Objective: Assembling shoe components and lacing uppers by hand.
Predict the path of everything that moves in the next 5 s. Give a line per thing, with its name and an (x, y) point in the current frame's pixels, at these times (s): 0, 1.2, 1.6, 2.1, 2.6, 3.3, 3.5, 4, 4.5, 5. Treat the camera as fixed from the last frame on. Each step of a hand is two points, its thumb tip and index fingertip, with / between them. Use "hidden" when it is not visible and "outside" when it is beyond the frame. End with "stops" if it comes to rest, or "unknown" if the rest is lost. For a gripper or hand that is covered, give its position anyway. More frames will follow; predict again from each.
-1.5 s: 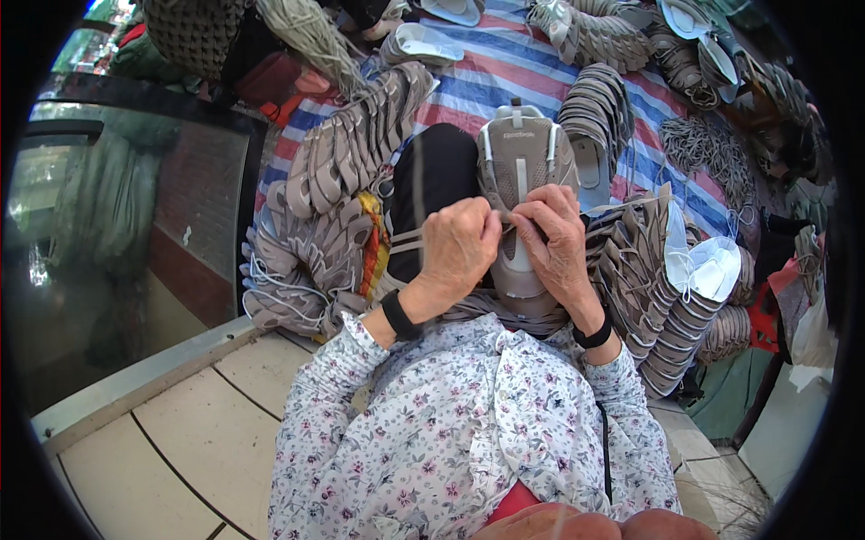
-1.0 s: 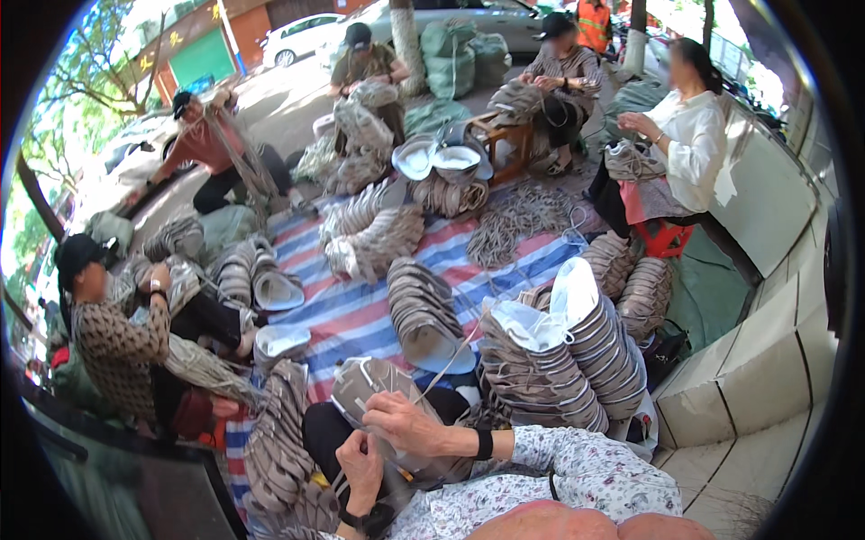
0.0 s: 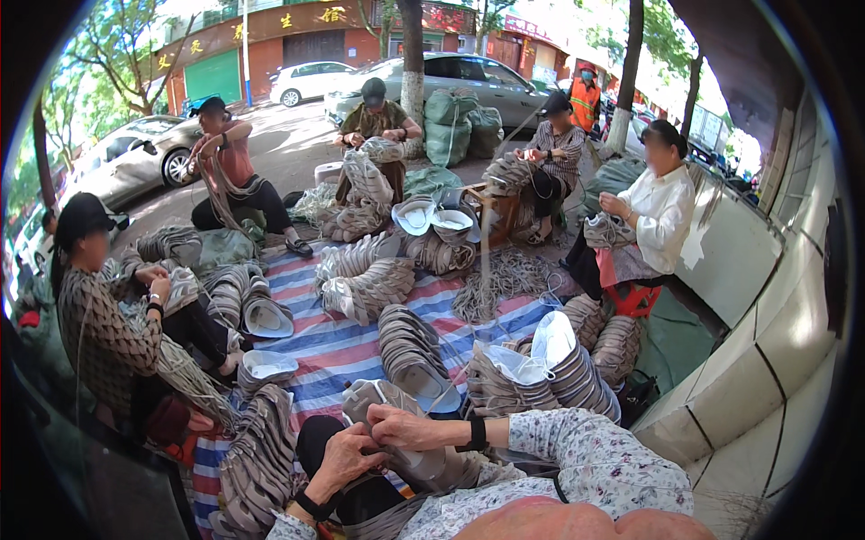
flat taupe shoelace: (373, 435) (379, 436) (384, 440) (395, 429) (389, 446) (392, 435) (391, 439) (393, 430) (397, 429) (403, 423)
left hand: (384, 457)/(377, 448) (387, 451)/(380, 444) (384, 453)/(379, 449) (373, 442)/(373, 433) (386, 461)/(386, 461) (375, 465)/(382, 458) (382, 466)/(390, 466) (388, 474)/(385, 459) (377, 455)/(377, 435) (381, 439)/(382, 428)
right hand: (382, 441)/(383, 441) (384, 444)/(384, 440) (387, 445)/(385, 441) (431, 253)/(430, 251) (397, 418)/(390, 416) (418, 339)/(405, 333) (400, 416)/(390, 411) (404, 329)/(405, 326) (412, 384)/(417, 388) (479, 390)/(483, 393)

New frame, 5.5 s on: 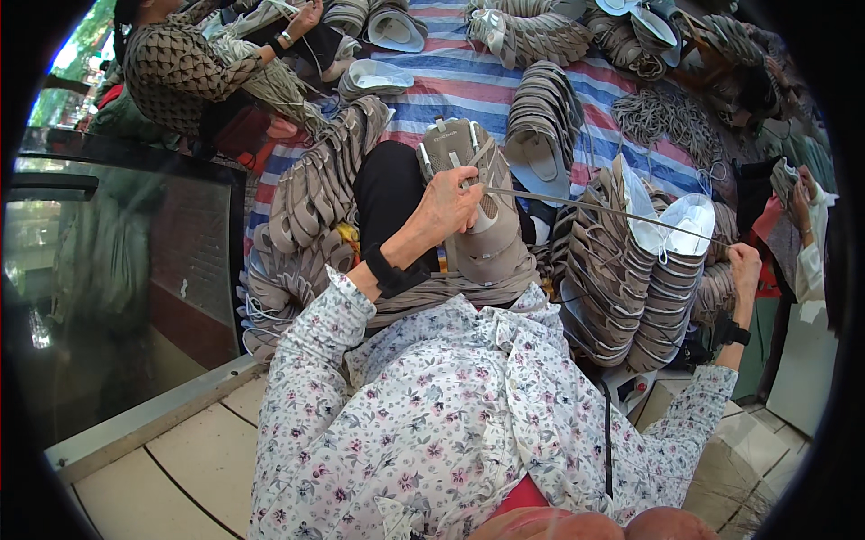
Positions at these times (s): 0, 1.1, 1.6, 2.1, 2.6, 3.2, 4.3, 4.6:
taupe mesh shoe upper: (476, 202) (452, 203) (469, 203) (472, 205) (478, 205) (487, 202) (504, 195) (489, 195)
flat taupe shoelace: (520, 194) (495, 209) (485, 193) (485, 195) (488, 191) (492, 181) (509, 167) (489, 166)
left hand: (480, 189)/(478, 173) (455, 185)/(454, 190) (469, 195)/(475, 179) (475, 195)/(481, 177) (481, 197)/(485, 182) (484, 178)/(490, 164) (504, 169)/(507, 160) (496, 171)/(506, 180)
right hand: (731, 248)/(731, 248) (747, 251)/(744, 239) (505, 186)/(501, 183) (494, 193)/(495, 192) (498, 194)/(496, 190) (506, 175)/(494, 165) (494, 144)/(501, 142) (482, 142)/(488, 138)

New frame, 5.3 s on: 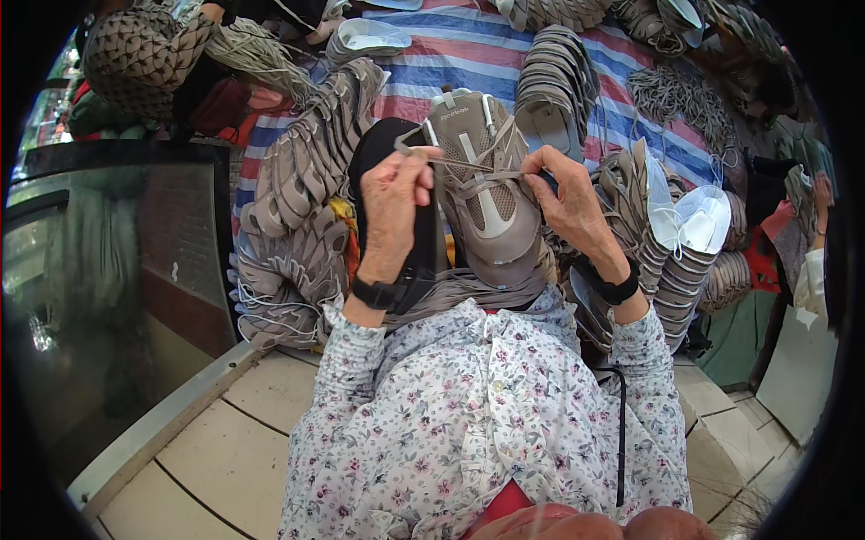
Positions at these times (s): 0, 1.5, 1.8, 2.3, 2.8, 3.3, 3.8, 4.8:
flat taupe shoelace: (476, 170) (456, 183) (457, 183) (460, 179) (471, 186) (477, 179) (480, 181) (471, 181)
left hand: (421, 153)/(437, 152) (131, 275)/(137, 264) (126, 282)/(130, 272) (128, 275)/(130, 265) (183, 224)/(184, 218) (465, 199)/(460, 184) (474, 193)/(466, 195) (447, 183)/(448, 171)
right hand: (529, 177)/(532, 173) (516, 176)/(505, 171) (514, 174)/(503, 168) (518, 176)/(506, 167) (525, 172)/(516, 162) (524, 179)/(516, 174) (523, 178)/(516, 173) (502, 168)/(495, 157)

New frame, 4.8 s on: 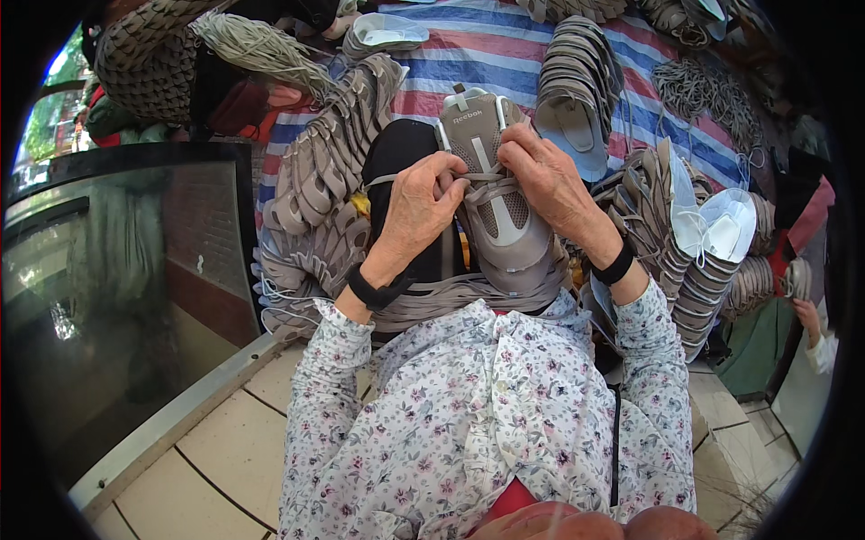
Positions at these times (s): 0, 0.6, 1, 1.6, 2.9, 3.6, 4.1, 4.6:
taupe mesh shoe upper: (495, 189) (497, 190) (496, 192) (491, 190) (498, 191) (489, 142) (494, 168) (496, 174)
flat taupe shoelace: (484, 180) (492, 177) (490, 177) (471, 180) (471, 173) (486, 127) (496, 156) (489, 163)
left hand: (461, 182)/(462, 170) (460, 174)/(459, 170) (457, 174)/(451, 173) (388, 198)/(385, 225) (114, 293)/(110, 277) (191, 162)/(197, 139) (431, 135)/(440, 133) (446, 171)/(449, 168)
right hand: (516, 167)/(508, 155) (548, 143)/(543, 129) (543, 145)/(540, 141) (534, 178)/(531, 172) (662, 80)/(643, 55) unknown

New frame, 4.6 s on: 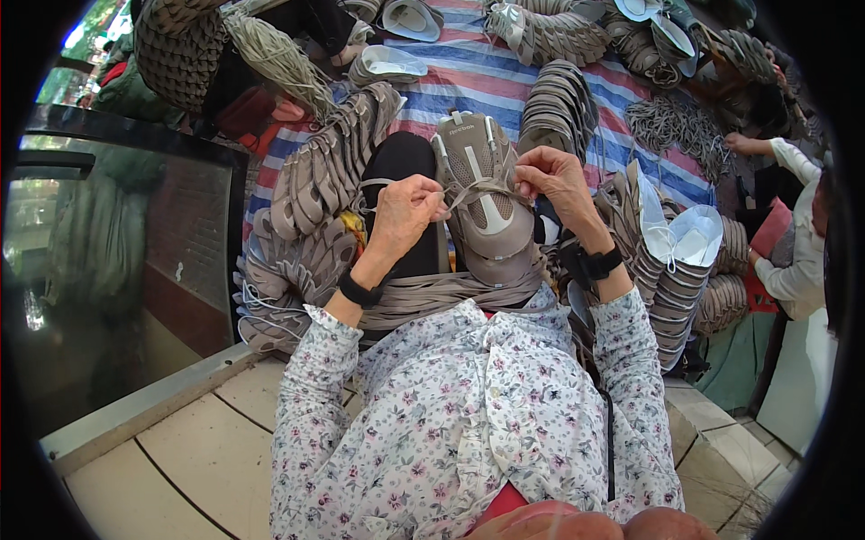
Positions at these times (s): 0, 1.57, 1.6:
flat taupe shoelace: (480, 186) (468, 204) (468, 203)
right hand: (521, 169)/(516, 165) (476, 184)/(467, 178) (476, 184)/(467, 178)

